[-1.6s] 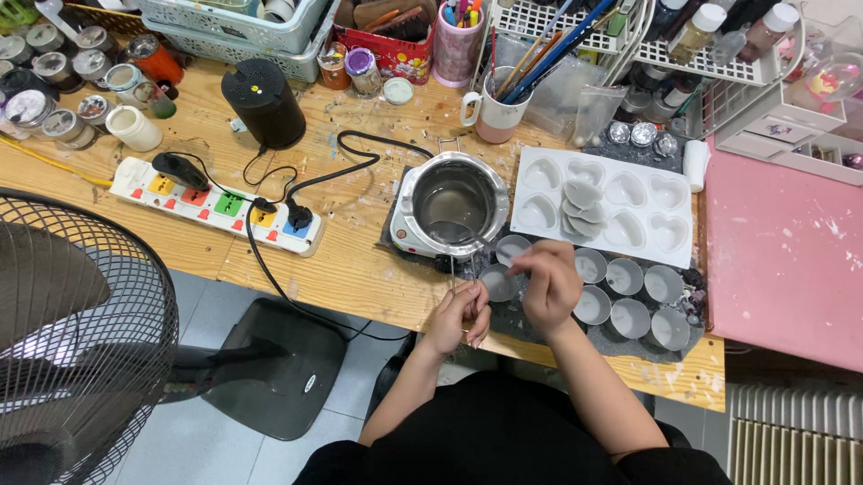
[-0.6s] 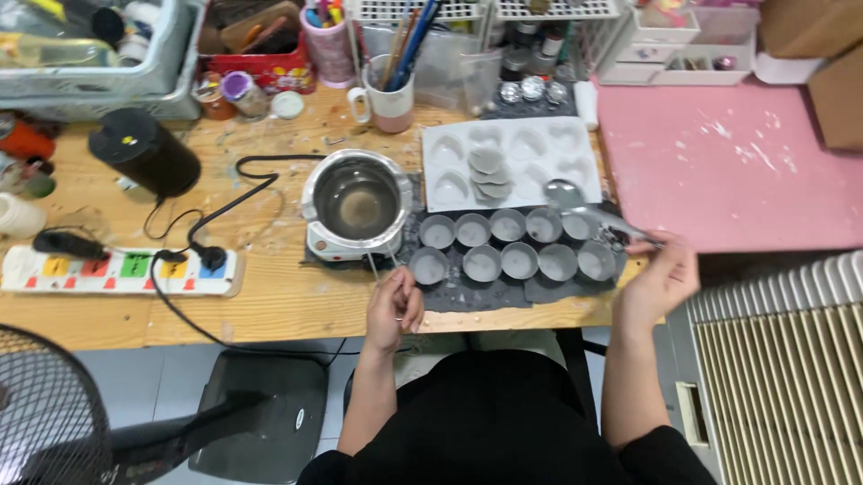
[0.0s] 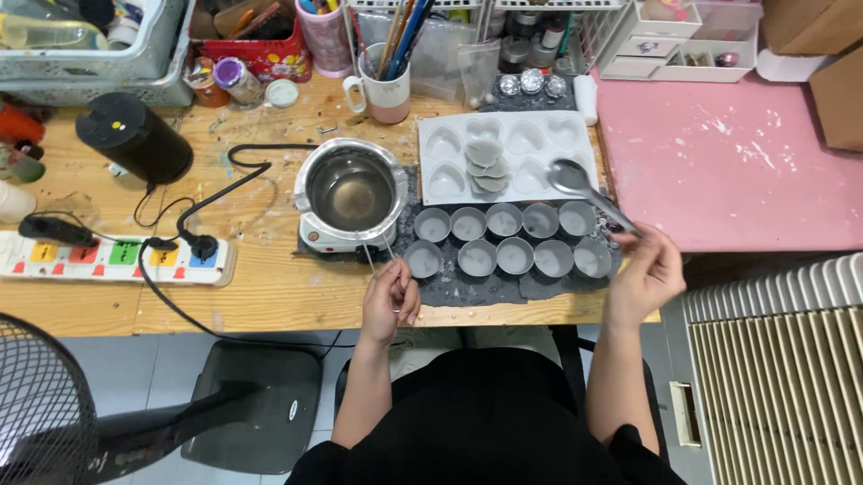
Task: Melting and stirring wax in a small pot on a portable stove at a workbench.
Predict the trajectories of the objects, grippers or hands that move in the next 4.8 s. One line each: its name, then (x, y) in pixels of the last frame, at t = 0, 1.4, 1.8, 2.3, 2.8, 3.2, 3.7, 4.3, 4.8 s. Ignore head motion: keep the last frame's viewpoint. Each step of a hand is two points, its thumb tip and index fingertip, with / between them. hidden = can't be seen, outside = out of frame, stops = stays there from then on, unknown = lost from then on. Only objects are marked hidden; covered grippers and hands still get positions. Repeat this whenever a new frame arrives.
metal spoon: (593, 198) (383, 169) (364, 183) (371, 203) (381, 208) (357, 175) (324, 185) (342, 176) (373, 189)
left hand: (392, 264)/(403, 284) (387, 271)/(397, 293) (386, 275)/(393, 300) (399, 275)/(404, 297) (386, 272)/(397, 291) (314, 262)/(336, 250) (293, 262)/(316, 250) (303, 273)/(323, 255) (323, 269)/(344, 260)
right hand: (658, 234)/(641, 227) (445, 158)/(429, 161) (404, 196)/(381, 186) (407, 211)/(387, 201) (373, 194)/(379, 192) (368, 164)/(369, 156) (329, 165)/(328, 163) (369, 185)/(361, 177) (380, 162)/(372, 164)

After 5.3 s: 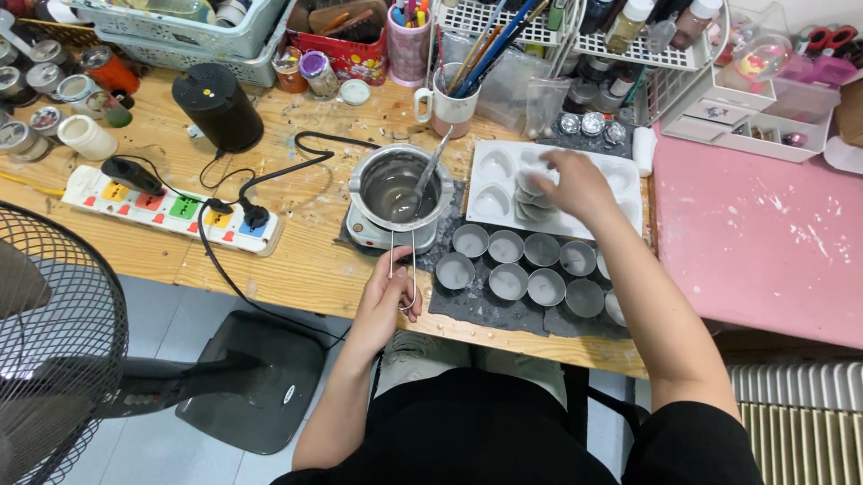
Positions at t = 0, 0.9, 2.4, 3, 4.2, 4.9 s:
metal spoon: (425, 176) (425, 176) (423, 166) (428, 173) (431, 197) (429, 186)
gray wax disc: (535, 182) (399, 210) (395, 207) (395, 207) (405, 188) (396, 200)
left hand: (403, 269)/(413, 252) (410, 279)/(419, 258) (412, 278)/(418, 254) (413, 282)/(418, 257) (416, 286)/(421, 267) (417, 289)/(425, 264)
right hand: (528, 176)/(538, 159) (416, 214)/(417, 209) (444, 134)/(436, 136) (460, 153)/(452, 159) (466, 175)/(459, 183) (470, 186)/(467, 189)

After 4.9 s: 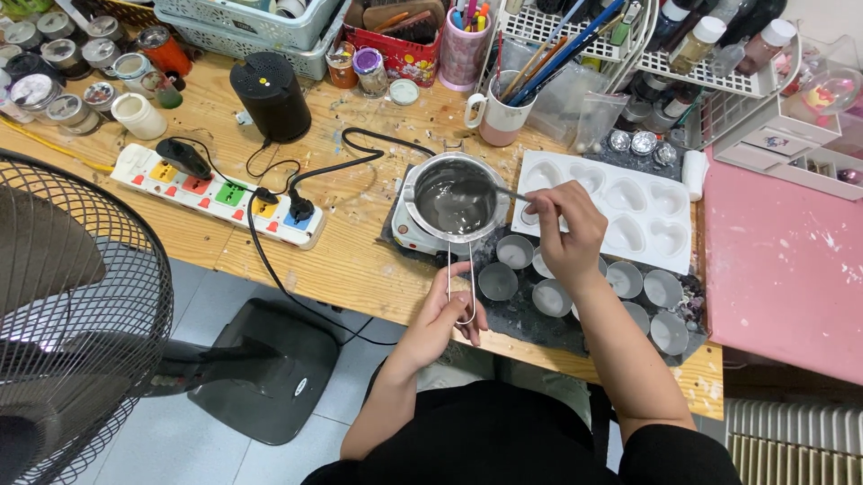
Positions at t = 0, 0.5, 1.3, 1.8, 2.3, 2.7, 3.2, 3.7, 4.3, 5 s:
metal spoon: (502, 190) (484, 205) (492, 211) (493, 204) (501, 183) (490, 200) (491, 209) (487, 212) (475, 191) (441, 174)
gray wax disc: (447, 200) (439, 208) (455, 195) (465, 187) (459, 188) (454, 189) (446, 191) (470, 202) hidden hidden
left hand: (464, 292)/(472, 267) (460, 273)/(482, 270) (467, 277)/(482, 280) (468, 276)/(484, 279) (467, 278)/(483, 279) (467, 277)/(483, 279) (468, 278)/(482, 280) (467, 279)/(483, 280) (445, 250)/(469, 266) (431, 241)/(438, 268)
right hand: (538, 193)/(534, 195) (518, 187)/(506, 195) (518, 208)/(512, 209) (527, 190)/(518, 196) (546, 188)/(537, 187) (505, 213)/(508, 207) (507, 212)/(508, 208) (506, 211)/(507, 208) (479, 181)/(486, 180) (442, 159)/(446, 155)

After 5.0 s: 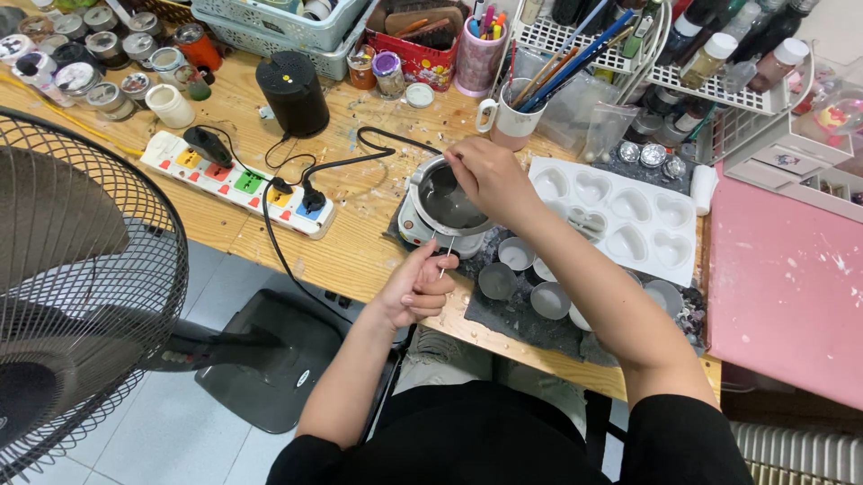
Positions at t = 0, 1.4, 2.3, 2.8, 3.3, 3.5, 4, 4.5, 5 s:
metal spoon: (446, 175) (482, 205) (470, 176) (441, 177) (455, 187) (457, 168) (447, 210) (482, 184) (474, 195)
left hand: (434, 239)/(438, 266) (443, 247)/(455, 271) (381, 224)/(397, 211) (371, 194)/(389, 191) (374, 190)/(392, 187) (369, 196)/(391, 188) (375, 197)/(395, 191) (405, 255)/(412, 238) (460, 270)/(471, 265)
right hand: (448, 160)/(452, 157) (490, 203)/(491, 195) (474, 164)/(483, 169) (438, 155)/(441, 152) (458, 179)/(463, 173) (456, 155)/(461, 151) (458, 208)/(454, 204) (502, 167)/(495, 174) (489, 199)/(488, 190)

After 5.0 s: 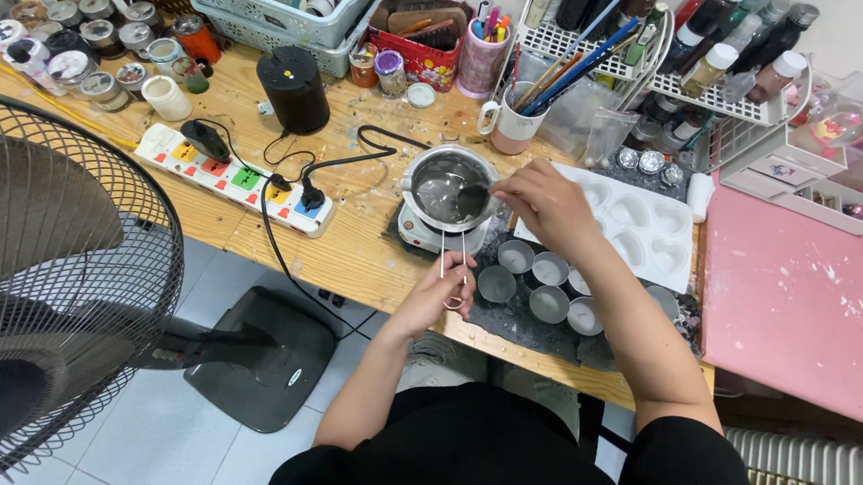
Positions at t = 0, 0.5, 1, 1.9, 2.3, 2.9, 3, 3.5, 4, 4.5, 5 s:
small steel melting pot with wire handle: (450, 189) (453, 197) (471, 199) stops
metal spoon: (483, 195) (473, 182) (493, 213) (488, 208) (478, 218) (489, 195) (496, 188) (501, 190) (493, 194) (495, 199) (487, 224)
left hand: (464, 271)/(475, 266) (497, 257)/(510, 275) (509, 256)/(513, 284) (513, 257)/(516, 283) (513, 259)/(512, 290) (471, 255)/(463, 274) (465, 255)/(457, 272) (461, 260)/(456, 278) (470, 262)/(478, 276) (471, 264)/(489, 270) (472, 270)/(494, 267)
right hand: (498, 200)/(496, 192) (498, 201)/(487, 189) (505, 198)/(513, 204) (504, 229)/(503, 217) (483, 210)/(494, 213) (505, 212)/(504, 205) (516, 203)/(513, 196) (522, 198)/(521, 196) (507, 211)/(507, 202) (501, 225)/(502, 213) (506, 235)/(509, 224)

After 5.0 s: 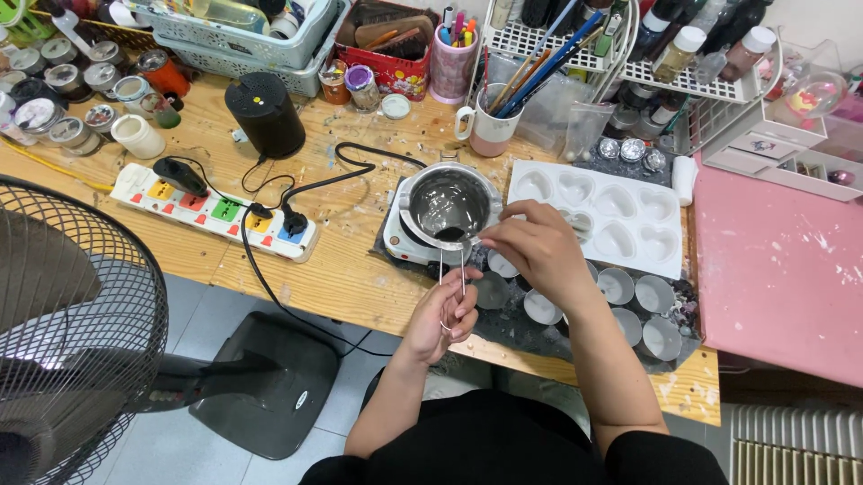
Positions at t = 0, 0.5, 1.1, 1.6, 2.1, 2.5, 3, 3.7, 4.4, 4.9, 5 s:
metal spoon: (464, 237) (446, 222) (474, 230) (457, 215) (470, 193) (443, 183) (425, 210) (453, 182) (460, 225) (460, 214) (474, 199)
left hand: (456, 281)/(479, 277) (457, 285)/(479, 279) (457, 284)/(479, 279) (454, 283)/(478, 279) (418, 265)/(450, 288) (409, 257)/(428, 284) (402, 253)/(400, 284) (406, 252)/(416, 280) (435, 267)/(457, 292) (430, 269)/(446, 282) (412, 270)/(423, 270)
right hand: (484, 247)/(487, 235) (470, 229)/(466, 222) (484, 220)/(483, 214) (481, 217)/(478, 213) (484, 189)/(489, 187) (443, 158)/(454, 163) (427, 201)/(435, 197) (492, 180)/(470, 178) (459, 214)/(473, 209) (466, 178)/(476, 178) (478, 163)/(490, 166)

